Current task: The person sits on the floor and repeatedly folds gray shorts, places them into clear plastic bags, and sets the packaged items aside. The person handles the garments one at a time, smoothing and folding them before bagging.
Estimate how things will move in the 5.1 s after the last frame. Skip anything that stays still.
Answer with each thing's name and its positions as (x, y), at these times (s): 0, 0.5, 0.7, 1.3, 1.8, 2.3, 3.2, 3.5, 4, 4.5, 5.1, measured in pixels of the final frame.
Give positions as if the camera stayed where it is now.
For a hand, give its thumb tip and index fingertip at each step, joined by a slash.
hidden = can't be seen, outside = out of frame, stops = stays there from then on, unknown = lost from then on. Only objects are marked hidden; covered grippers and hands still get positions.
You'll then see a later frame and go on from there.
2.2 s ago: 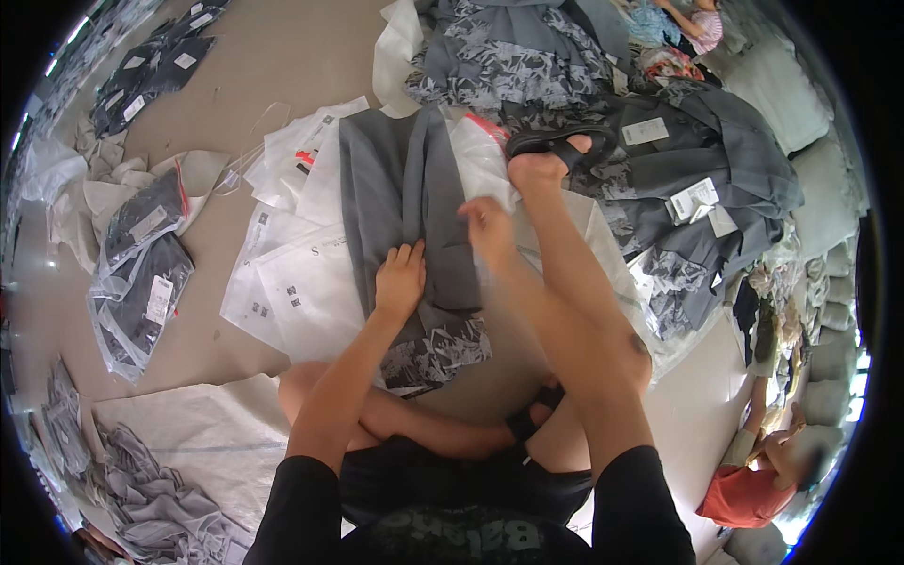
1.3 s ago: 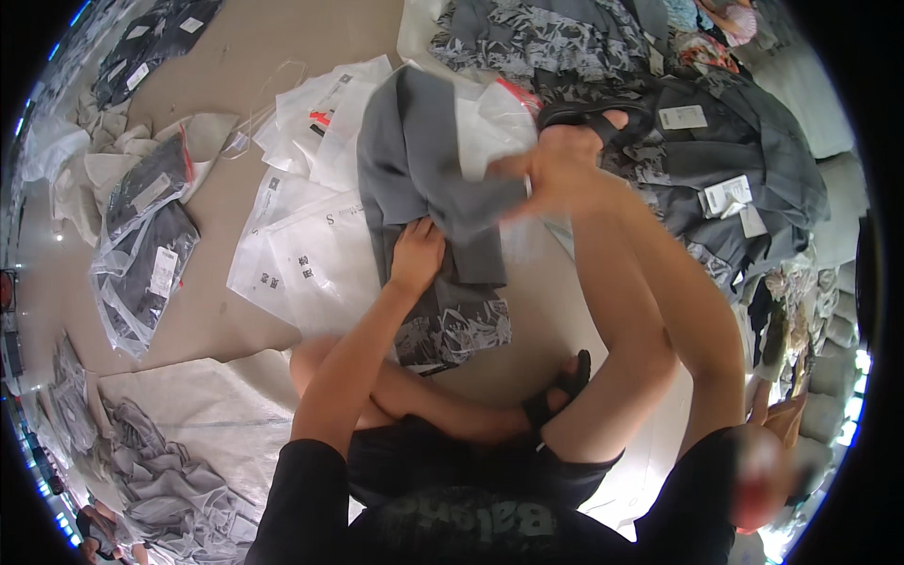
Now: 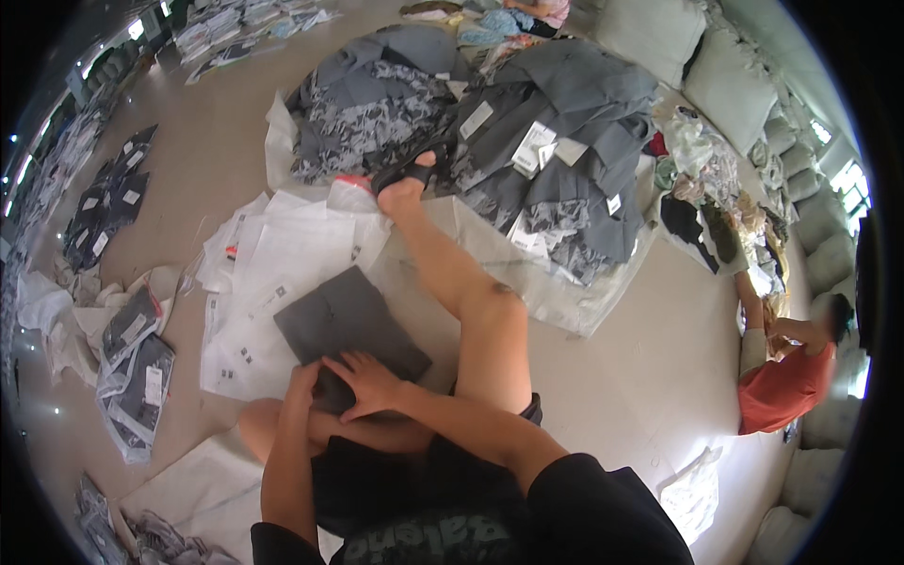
gray garment with patterned trim: (346, 339) (337, 327) (342, 325) (335, 324) (336, 325) (345, 335) (346, 342) (347, 344) (347, 339) (352, 335) (372, 319)
left hand: (322, 356)/(323, 364) (311, 356)/(311, 367) (333, 350)/(329, 361) (313, 349)/(308, 354) (318, 361)/(321, 352) (288, 354)/(278, 352) (308, 348)/(295, 347) (311, 350)/(295, 346) (329, 348)/(315, 340) (350, 363)/(342, 346) (340, 369)/(323, 344)
right hand: (347, 413)/(329, 355) (357, 327)/(357, 322) (362, 328)/(362, 327) (356, 327)/(352, 325) (354, 331)/(351, 325) (349, 403)/(327, 388) (362, 317)/(387, 291) (360, 331)/(373, 310) (346, 336)/(365, 316) (343, 340)/(362, 337) (368, 318)/(366, 309)

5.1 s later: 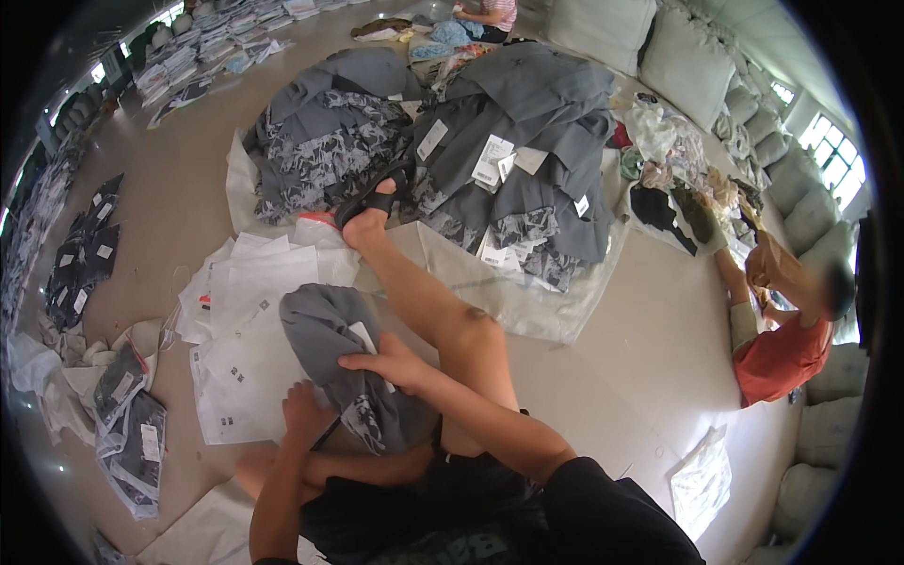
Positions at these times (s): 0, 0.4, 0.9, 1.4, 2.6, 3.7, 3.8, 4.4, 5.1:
gray garment with patterned trim: (346, 360) (347, 382) (349, 385) (322, 424) (334, 467) (347, 409) (342, 408) (334, 396) (329, 362)
clear plastic zip bag: (266, 367) (264, 378) (263, 373) (297, 358) (275, 398) (304, 404) (300, 403) (318, 373) (312, 338)
left hand: (326, 408)/(306, 385) (324, 428)/(318, 420) (290, 381)/(285, 369) (299, 417)/(302, 397) (261, 398)/(264, 404) (336, 421)/(336, 417) (340, 422)/(341, 418) (309, 434)/(297, 418) (338, 440)/(327, 423)
right hand: (342, 361)/(340, 351) (344, 378)/(344, 375) (345, 380)/(342, 378) (339, 440)/(325, 423) (367, 472)/(342, 454) (339, 417)/(353, 412) (336, 415)/(349, 412) (337, 383)/(328, 384) (329, 356)/(330, 362)

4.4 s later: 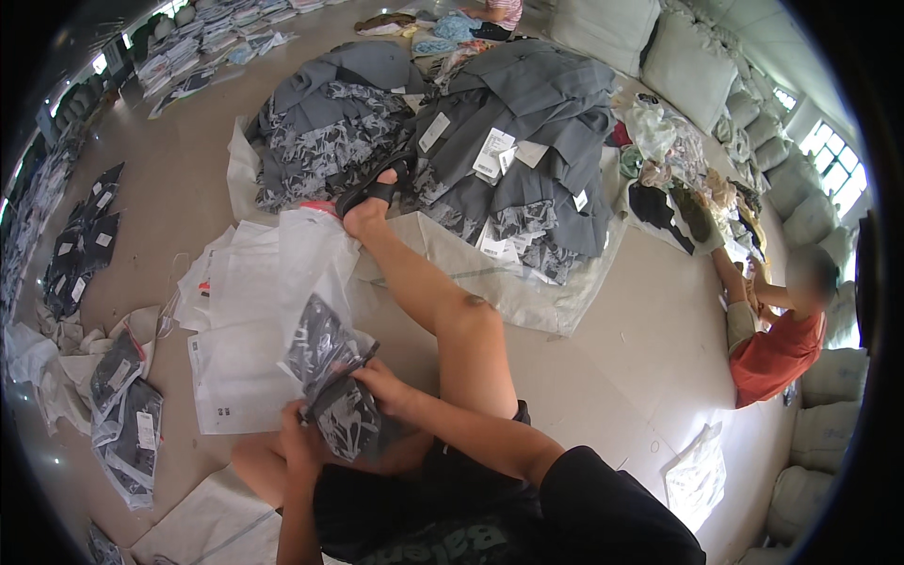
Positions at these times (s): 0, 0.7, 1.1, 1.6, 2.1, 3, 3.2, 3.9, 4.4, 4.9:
gray garment with patterned trim: (336, 381) (334, 347) (342, 352) (309, 329) (326, 335) (306, 377) (290, 440) (288, 443) (283, 446) (290, 445)
clear plastic zip bag: (325, 353) (324, 315) (331, 328) (306, 323) (324, 331) (305, 381) (288, 443) stops
left hand: (310, 420)/(298, 404) (339, 427)/(328, 409) (321, 431)/(304, 403) (327, 410)/(311, 405) (334, 417)/(323, 413) (253, 373)/(262, 371) (232, 430)/(242, 432) (303, 505)/(300, 490) (346, 501)/(344, 492) (273, 516)/(269, 510)
right hand: (340, 369)/(331, 370) (334, 341)/(334, 348) (322, 354)/(352, 347) (290, 339)/(319, 302) (339, 359)/(328, 330) (361, 468)/(337, 448) (366, 433)/(366, 438) (345, 471)/(361, 483) (349, 477)/(371, 491) (356, 473)/(380, 480)

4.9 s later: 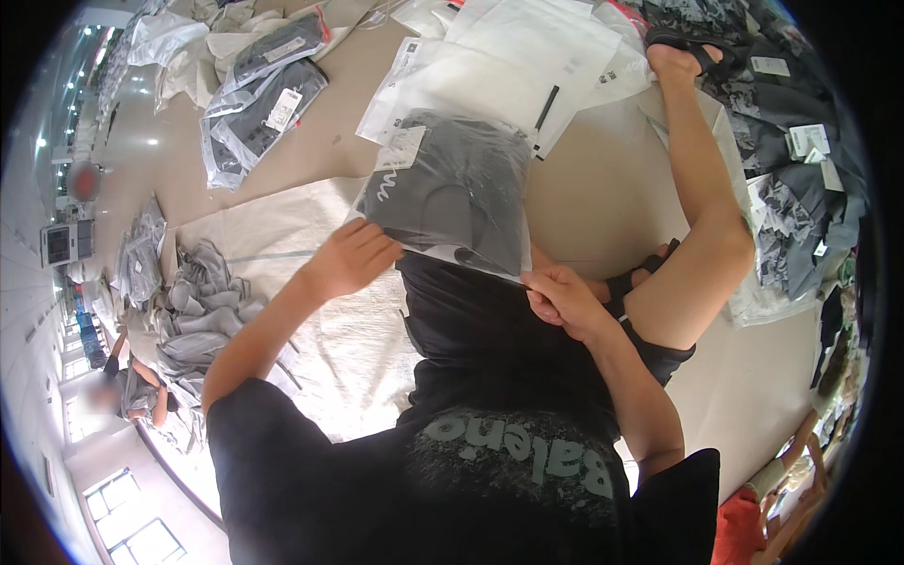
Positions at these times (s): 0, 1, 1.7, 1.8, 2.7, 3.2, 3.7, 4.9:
gray garment with patterned trim: (452, 195) (550, 129) (250, 58) (291, 65) stops
clear plastic zip bag: (448, 195) (553, 125) (250, 58) (291, 65) stops
gray garment with patterned trim: (826, 120) (826, 120) (826, 120) (826, 120) hidden hidden hidden (615, 44)
clear plastic zip bag: (459, 88) (459, 88) (459, 88) (460, 107) (543, 120) (523, 167) stops
left hand: (392, 259)/(395, 251) (423, 118)/(449, 107) (246, 102)/(258, 104) (342, 101)/(348, 100) (534, 142)/(535, 127) (530, 135)/(531, 134) (529, 139)/(529, 137) (562, 113)/(554, 98)
right hand: (524, 274)/(541, 301) (608, 117)/(588, 112) (525, 177)/(513, 152) (524, 175)/(513, 149) unknown

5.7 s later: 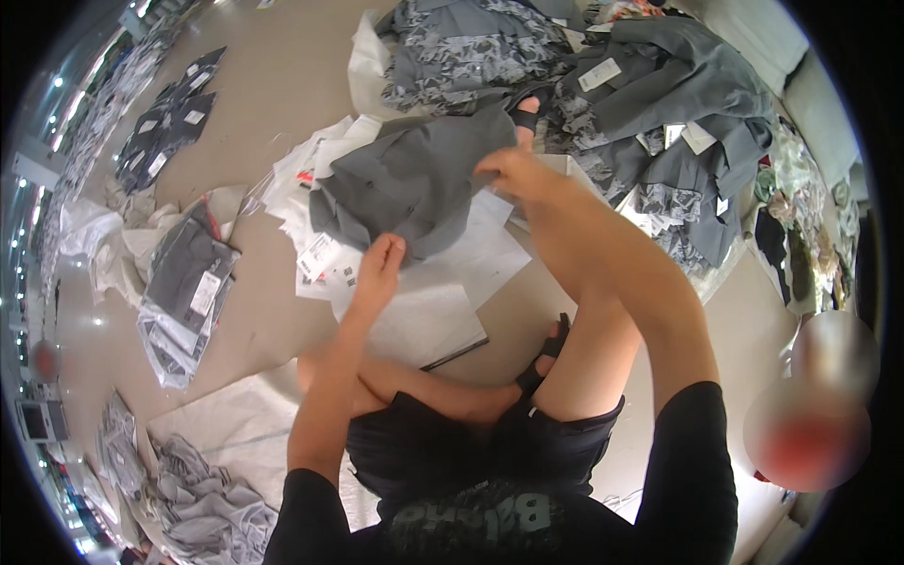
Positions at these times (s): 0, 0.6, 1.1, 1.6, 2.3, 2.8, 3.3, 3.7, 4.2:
gray garment with patterned trim: (410, 184) (335, 216) (336, 252) (299, 231) (289, 249) (315, 179) (258, 189) (219, 376) (336, 330)
left hand: (412, 249)/(407, 253) (221, 238)/(216, 216) (169, 199)/(186, 180) (142, 171)/(146, 172) (143, 188)/(151, 196) (147, 112)/(166, 116) (69, 148)/(91, 127) unknown
right hand: (491, 184)/(475, 173) (335, 96)/(340, 68) (366, 19)/(405, 11) outside/(433, 6) outside outside outside unknown

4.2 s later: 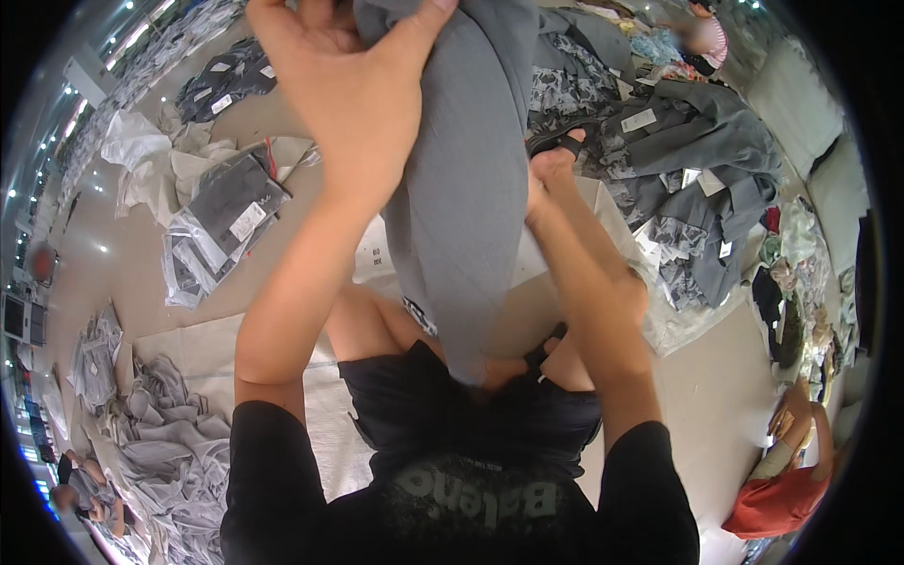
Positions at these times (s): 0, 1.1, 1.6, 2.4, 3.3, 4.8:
gray garment with patterned trim: (463, 177) (476, 218) (480, 217) (483, 271) (496, 258) (493, 262)
left hand: outside (488, 232)/(490, 221) (498, 241)/(506, 227) (435, 258)/(429, 268) (467, 252)/(470, 265) (433, 259)/(441, 266)
right hand: (509, 105)/(471, 111) (508, 199)/(515, 182) (476, 131)/(485, 133) (519, 235)/(536, 225) (474, 304)/(475, 255) (453, 272)/(446, 249)

